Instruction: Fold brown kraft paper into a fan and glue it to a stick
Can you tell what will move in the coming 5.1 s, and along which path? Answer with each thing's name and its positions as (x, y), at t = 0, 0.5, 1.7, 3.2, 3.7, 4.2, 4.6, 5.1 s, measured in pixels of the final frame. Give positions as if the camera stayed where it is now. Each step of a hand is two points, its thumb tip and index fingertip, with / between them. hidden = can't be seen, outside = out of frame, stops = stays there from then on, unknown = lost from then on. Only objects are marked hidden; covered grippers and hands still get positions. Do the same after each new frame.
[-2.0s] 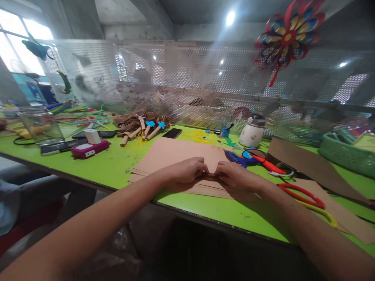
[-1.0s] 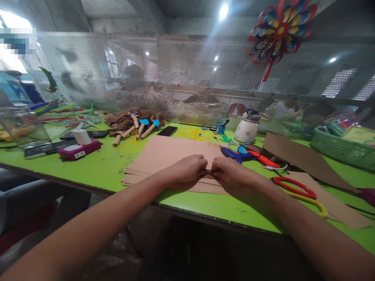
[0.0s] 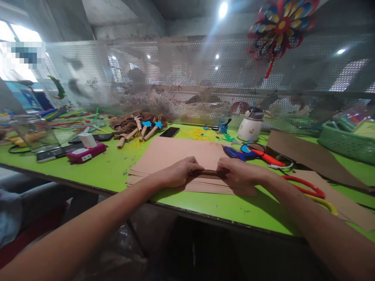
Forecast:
folded brown kraft paper strip: (209, 173) (207, 173) (208, 174) (207, 163) (207, 165) (206, 167) (206, 169) (200, 177)
left hand: (202, 174)/(208, 173) (189, 168)/(203, 166) (195, 178)/(204, 165) (200, 165)/(204, 147) (203, 160)/(209, 158) (206, 166)/(208, 160) (199, 160)/(204, 162) (201, 159)/(198, 161)
right hand: (226, 176)/(221, 177) (222, 175)/(220, 177) (219, 176)/(218, 177) (209, 165)/(208, 169) (207, 165)/(206, 168) (206, 166)/(208, 173) (206, 167)/(206, 172) (203, 172)/(204, 176)

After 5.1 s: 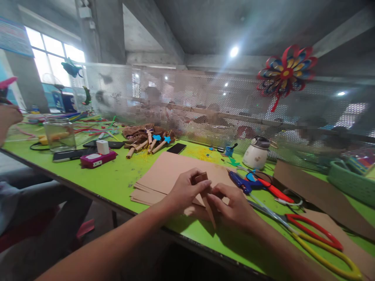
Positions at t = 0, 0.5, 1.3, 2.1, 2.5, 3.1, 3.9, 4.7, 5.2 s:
folded brown kraft paper strip: (207, 201) (207, 205) (229, 207) (219, 201) (218, 198) (217, 195) (216, 198) (217, 202) (220, 202)
left hand: (211, 183)/(207, 183) (212, 184)/(208, 183) (239, 193)/(239, 188) (231, 195)/(235, 191) (229, 193)/(233, 189) (229, 193)/(230, 203) (221, 183)/(236, 193) (228, 192)/(237, 198) (231, 193)/(236, 201)
right hand: (211, 196)/(211, 201) (215, 190)/(214, 194) (232, 174)/(229, 176) (226, 176)/(224, 171) (227, 176)/(227, 172) (230, 185)/(225, 181) (235, 187)/(232, 183) (233, 194)/(229, 189) (234, 193)/(230, 189)

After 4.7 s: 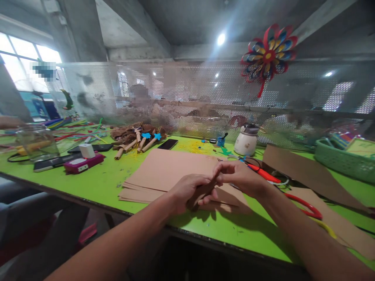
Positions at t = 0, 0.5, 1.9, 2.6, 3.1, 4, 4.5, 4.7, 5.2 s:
folded brown kraft paper strip: (202, 192) (205, 191) (210, 188) (214, 187) (210, 189) (209, 183) (209, 181) (209, 181) (207, 180)
left hand: (212, 182)/(221, 185) (214, 181)/(221, 189) (218, 181)/(220, 194) (219, 180)/(223, 193) (215, 177)/(223, 188) (214, 173)/(215, 186) (215, 174)/(216, 183) (214, 174)/(216, 181) (212, 180)/(217, 179)
right hand: (217, 182)/(213, 178) (218, 181)/(215, 178) (227, 183)/(216, 171) (230, 180)/(219, 178) (225, 177)/(215, 170) (223, 173)/(216, 171) (223, 174)/(217, 169) (224, 169)/(222, 167) (218, 176)/(212, 173)

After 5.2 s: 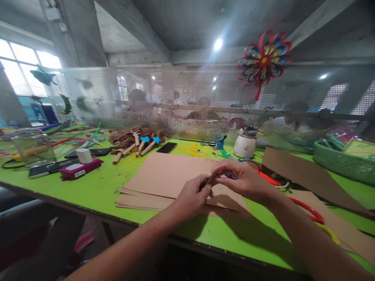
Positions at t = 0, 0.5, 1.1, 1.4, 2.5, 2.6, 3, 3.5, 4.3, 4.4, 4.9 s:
folded brown kraft paper strip: (206, 184) (204, 189) (212, 167) (203, 165) (204, 169) (205, 171) (205, 177) (203, 182) (198, 186) (199, 187) (204, 188)
left hand: (212, 185)/(217, 183) (203, 196)/(210, 181) (218, 174)/(218, 163) (207, 169)/(209, 161) (207, 177)/(210, 170) (209, 178)/(213, 173) (213, 180)/(218, 179) (211, 170)/(218, 181) (212, 172)/(213, 186) (213, 173)/(212, 187) (217, 181)/(220, 188)
right hand: (218, 181)/(212, 178) (233, 155)/(231, 158) (226, 162)/(226, 165) (225, 164)/(225, 165) (217, 165)/(216, 158) (215, 168)/(213, 160) (216, 167)/(214, 166) (217, 164)/(216, 164) (213, 174)/(209, 160) (211, 173)/(209, 163) (214, 171)/(214, 171)

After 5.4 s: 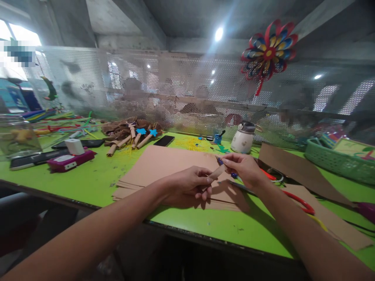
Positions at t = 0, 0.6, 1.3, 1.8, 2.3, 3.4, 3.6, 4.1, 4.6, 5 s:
folded brown kraft paper strip: (211, 178) (215, 176) (206, 177) (210, 174) (214, 174) (203, 175) (209, 175) (210, 171) (205, 158) (203, 159)
left hand: (216, 180)/(217, 184) (217, 183)/(220, 184) (215, 175)/(213, 183) (218, 178)/(217, 183) (213, 181)/(218, 189) (213, 175)/(209, 184) (213, 179)/(214, 184) (204, 174)/(206, 179) (195, 149)/(203, 155) (200, 154)/(201, 156)
right hand: (222, 160)/(222, 160) (224, 160)/(223, 160) (212, 171)/(211, 158) (218, 167)/(215, 161) (224, 164)/(217, 158) (210, 171)/(209, 167) (216, 169)/(213, 164) (222, 164)/(217, 161) (215, 165)/(213, 173) (208, 172)/(205, 176)

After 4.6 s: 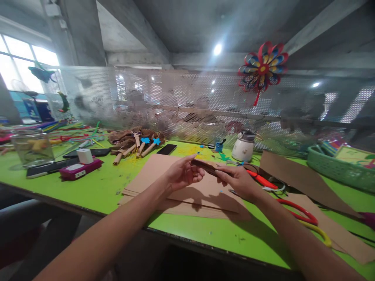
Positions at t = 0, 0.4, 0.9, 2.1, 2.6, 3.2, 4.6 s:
folded brown kraft paper strip: (207, 167) (205, 168) (204, 165) (190, 154) (190, 154) (183, 145) (179, 142)
large scissors with red and yellow handles: (275, 208) (275, 208) (275, 208) (274, 214) (274, 214) (243, 188) (215, 178)
left hand: (198, 159)/(204, 164) (202, 163)/(203, 165) (204, 168)/(206, 164) (190, 155)/(191, 151) (190, 155)/(191, 152) (182, 145)/(182, 142) (180, 144)/(178, 138)
right hand: (216, 173)/(215, 181) (209, 181)/(207, 184) (207, 178)/(206, 184) (280, 216)/(273, 213) (283, 215)/(264, 199) (239, 203)/(234, 181) (215, 191)/(212, 175)

